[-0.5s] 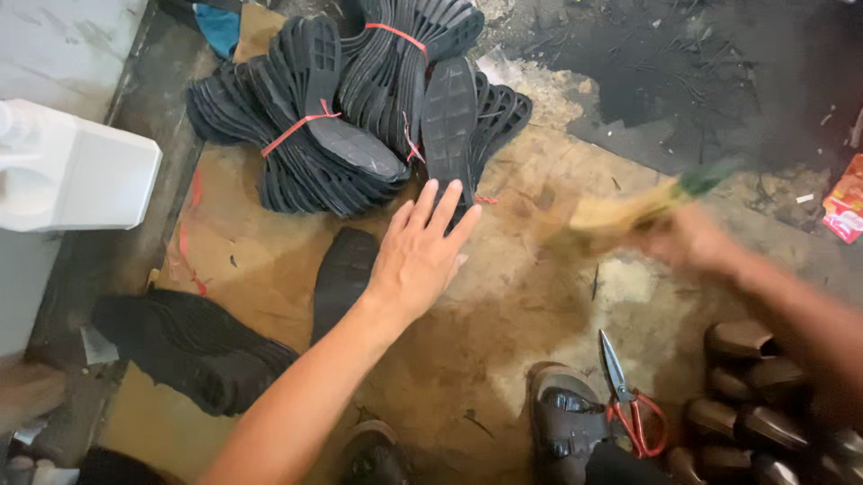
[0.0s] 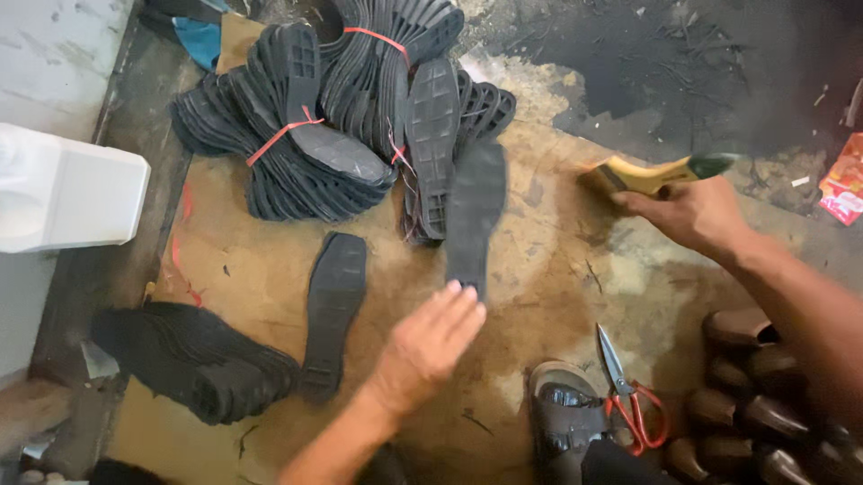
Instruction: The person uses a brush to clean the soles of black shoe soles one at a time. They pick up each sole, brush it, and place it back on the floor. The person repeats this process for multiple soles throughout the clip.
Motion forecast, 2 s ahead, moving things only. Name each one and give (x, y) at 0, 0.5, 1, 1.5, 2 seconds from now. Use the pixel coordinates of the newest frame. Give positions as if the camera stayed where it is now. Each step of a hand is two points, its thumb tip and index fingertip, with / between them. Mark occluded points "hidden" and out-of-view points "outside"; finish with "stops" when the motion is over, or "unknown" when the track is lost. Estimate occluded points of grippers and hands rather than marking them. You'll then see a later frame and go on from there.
yellow brush with green handle tip: (647, 175) (537, 214) (610, 133) (510, 336) (483, 370)
black rubber shoe sole: (475, 216) (487, 271) (477, 281) (472, 286) (472, 286)
left hand: (455, 333)/(473, 304) (470, 393)/(478, 366) (456, 404)/(461, 380) (394, 366)/(414, 339) (387, 370)/(410, 342)
right hand: (626, 196)/(635, 174) (540, 245)/(529, 227) (581, 158)/(594, 159) (489, 379)/(491, 368) (490, 396)/(495, 379)

